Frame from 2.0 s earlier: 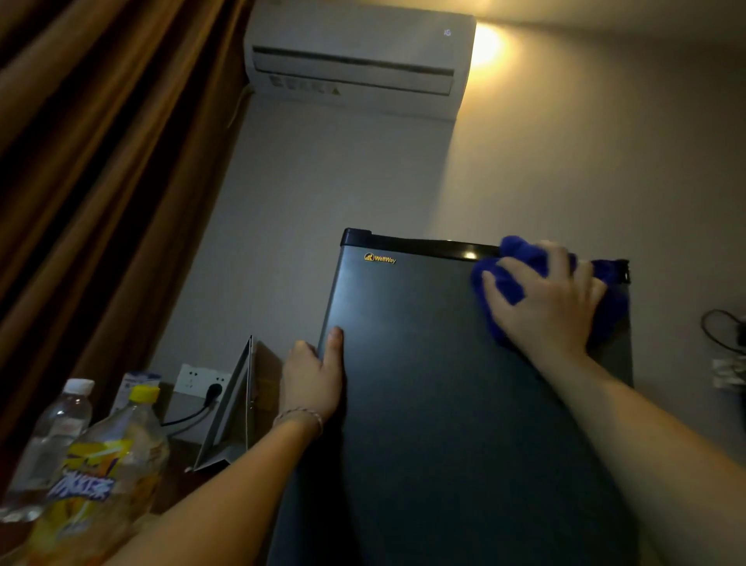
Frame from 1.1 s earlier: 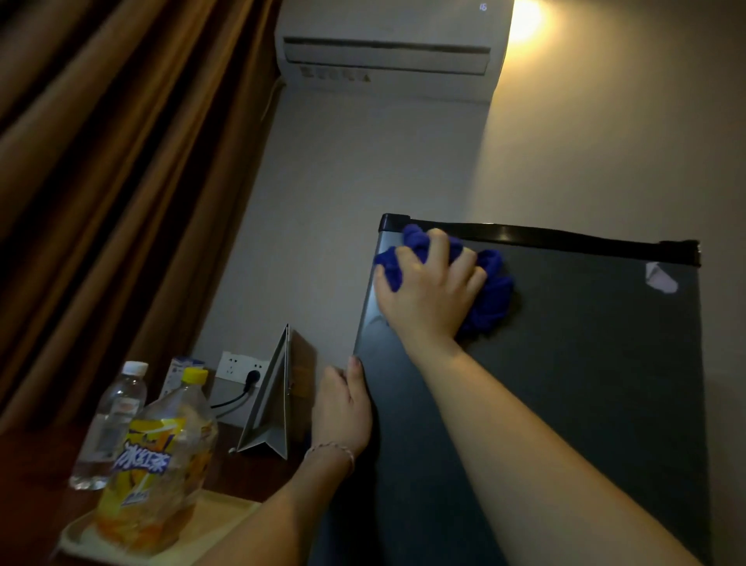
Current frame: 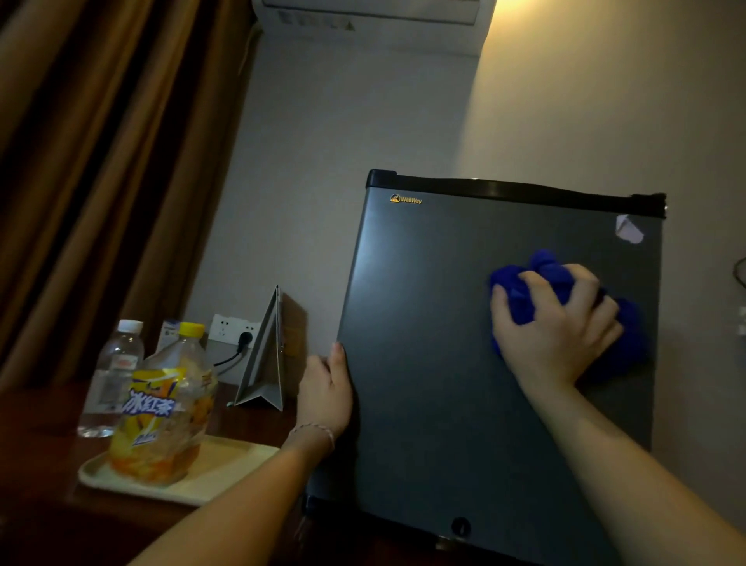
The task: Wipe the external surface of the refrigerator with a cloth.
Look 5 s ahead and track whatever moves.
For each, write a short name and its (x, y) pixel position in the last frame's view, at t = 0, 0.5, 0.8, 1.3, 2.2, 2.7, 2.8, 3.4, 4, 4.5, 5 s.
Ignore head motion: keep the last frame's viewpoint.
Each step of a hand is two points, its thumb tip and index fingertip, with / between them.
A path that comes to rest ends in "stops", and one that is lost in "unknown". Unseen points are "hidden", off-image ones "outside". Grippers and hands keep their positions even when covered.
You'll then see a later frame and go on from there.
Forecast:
blue cleaning cloth: (568, 317) (387, 297) (461, 311) (621, 380) (440, 360) (609, 435) (582, 435) (427, 405) (606, 478) (433, 433) (393, 449)
left hand: (335, 339)/(341, 366) (332, 349)/(342, 371) (333, 346)/(341, 372) (325, 369)/(338, 397) (316, 394)/(334, 424) (315, 393)/(329, 420) (313, 394)/(329, 418) (314, 396)/(329, 420) (315, 398)/(325, 413) (312, 408)/(327, 415) (378, 271)/(356, 284)
right hand: (506, 291)/(531, 279) (336, 303)/(350, 285) (412, 314)/(421, 298) (561, 351)/(583, 342) (392, 367)/(399, 349) (547, 408)/(564, 396) (517, 407)/(534, 397) (385, 418)/(390, 397) (542, 454)/(552, 440) (385, 415)/(393, 401) (340, 455)/(349, 428)

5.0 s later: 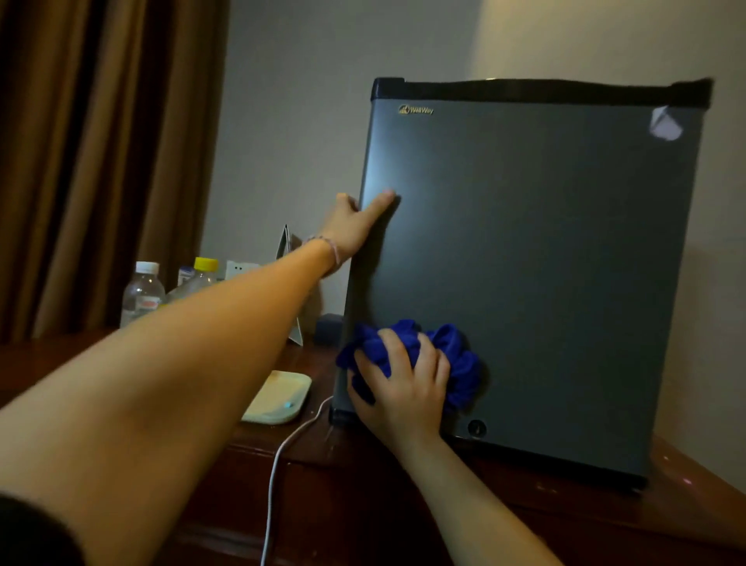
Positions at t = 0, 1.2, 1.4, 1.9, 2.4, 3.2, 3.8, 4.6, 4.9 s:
blue cleaning cloth: (410, 364) (420, 361) (515, 378) (574, 394) (500, 393) (542, 387) (474, 376) (532, 156) (518, 37)
left hand: (388, 192)/(366, 210) (386, 177)/(370, 216) (387, 176)/(369, 218) (385, 177)/(369, 210) (385, 176)/(365, 216) (384, 176)/(375, 223) (382, 178)/(369, 219) (386, 107)/(374, 140) (409, 42)/(397, 82)
right hand: (360, 372)/(367, 347) (374, 392)/(375, 364) (462, 386)/(467, 362) (513, 377)/(530, 363) (448, 399)/(454, 376) (484, 374)/(492, 359) (418, 392)/(422, 366) (473, 163)/(482, 144) (462, 48)/(471, 41)

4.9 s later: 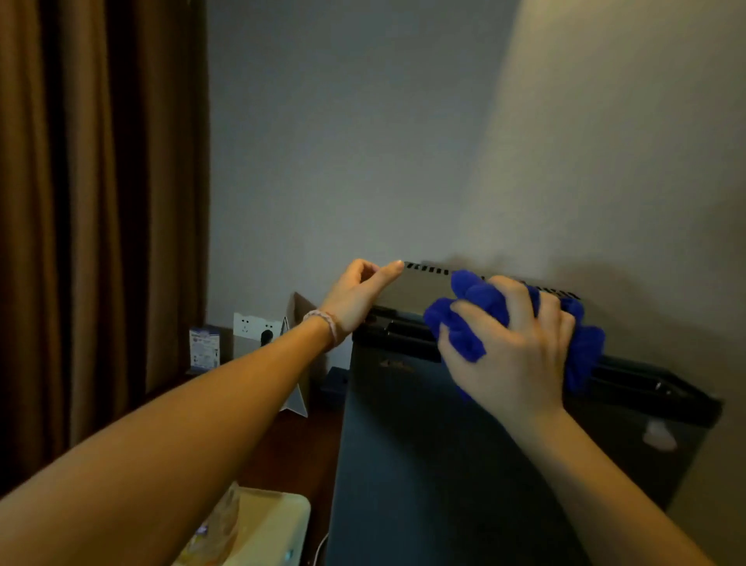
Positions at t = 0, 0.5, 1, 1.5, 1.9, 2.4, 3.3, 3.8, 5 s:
blue cleaning cloth: (513, 331) (485, 310) (455, 269) (451, 278) (449, 281) (376, 278) (377, 279) (387, 286) (345, 280)
left hand: (397, 263)/(386, 280) (411, 298)/(400, 289) (415, 273)/(412, 275) (482, 269)/(480, 239) (473, 288)/(463, 276) (398, 264)/(386, 264) (395, 266)/(386, 268) (396, 259)/(401, 267) (363, 278)/(368, 283)
right hand: (450, 326)/(462, 304) (437, 292)/(443, 288) (414, 262)/(416, 255) (493, 278)/(492, 280) (491, 288)/(499, 286) (446, 284)/(476, 284) (397, 278)/(416, 273) (391, 278)/(406, 267) (393, 279)/(404, 268)

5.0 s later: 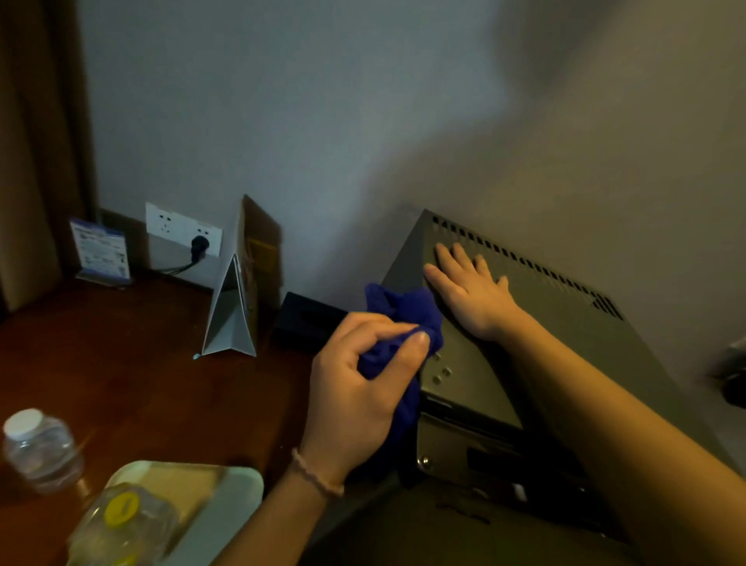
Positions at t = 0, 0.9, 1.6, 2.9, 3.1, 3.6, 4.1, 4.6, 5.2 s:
blue cleaning cloth: (399, 356) (359, 350) (370, 325) (349, 388) (351, 409) (381, 320) (372, 316) (345, 416) (367, 322)
left hand: (424, 341)/(421, 333) (370, 320)/(365, 337) (388, 300)/(392, 305) (370, 380)/(376, 381) (376, 401)/(383, 399) (393, 278)/(396, 290) (378, 283)/(376, 305) (365, 413)/(367, 416) (376, 298)/(379, 306)
right hand: (426, 269)/(437, 242) (415, 264)/(433, 235) (413, 263)/(428, 232) (412, 265)/(427, 232) (413, 269)/(429, 235) (415, 251)/(421, 220) (416, 251)/(416, 218) (414, 253)/(423, 223) (413, 265)/(414, 225)

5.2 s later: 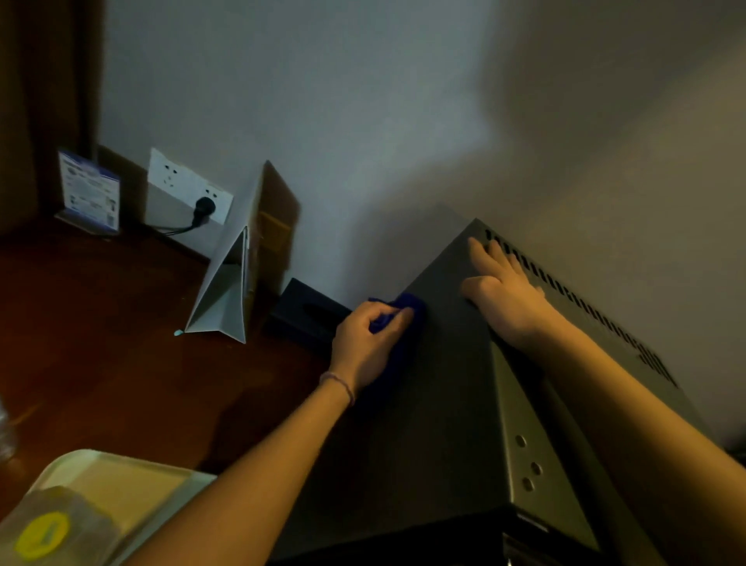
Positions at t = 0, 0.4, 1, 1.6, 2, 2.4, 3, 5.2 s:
blue cleaning cloth: (393, 338) (368, 340) (332, 469) (405, 362) (379, 338) (338, 415) (401, 391) hidden
left hand: (406, 311)/(406, 320) (374, 314)/(369, 332) (358, 472)/(348, 477) (418, 347)/(414, 354) (388, 306)/(384, 324) (350, 384)/(344, 395) (415, 375)/(414, 377) unknown
right hand: (463, 282)/(469, 234) (463, 281)/(452, 230) (464, 284)/(444, 243) (465, 284)/(441, 243) (465, 284)/(443, 244) (459, 302)/(434, 258) (457, 287)/(438, 259) unknown

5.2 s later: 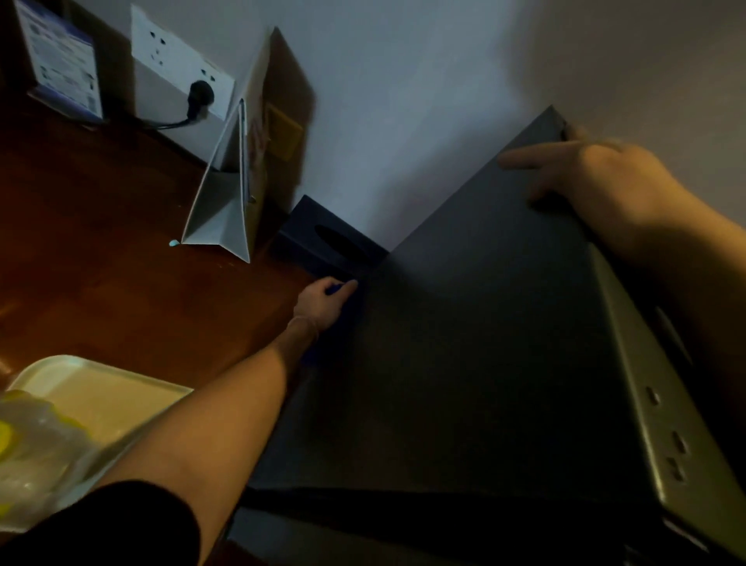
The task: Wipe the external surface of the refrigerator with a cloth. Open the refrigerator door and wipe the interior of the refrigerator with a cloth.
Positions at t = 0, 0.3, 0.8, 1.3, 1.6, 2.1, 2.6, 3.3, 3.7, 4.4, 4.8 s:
blue cleaning cloth: hidden (368, 279) (460, 260) (419, 227) (361, 299) (322, 414) (279, 543) hidden hidden hidden hidden
dark grey mini-fridge door: (408, 546) (408, 546) (408, 546) (408, 546) (408, 546) (408, 546) (408, 546) outside outside outside outside

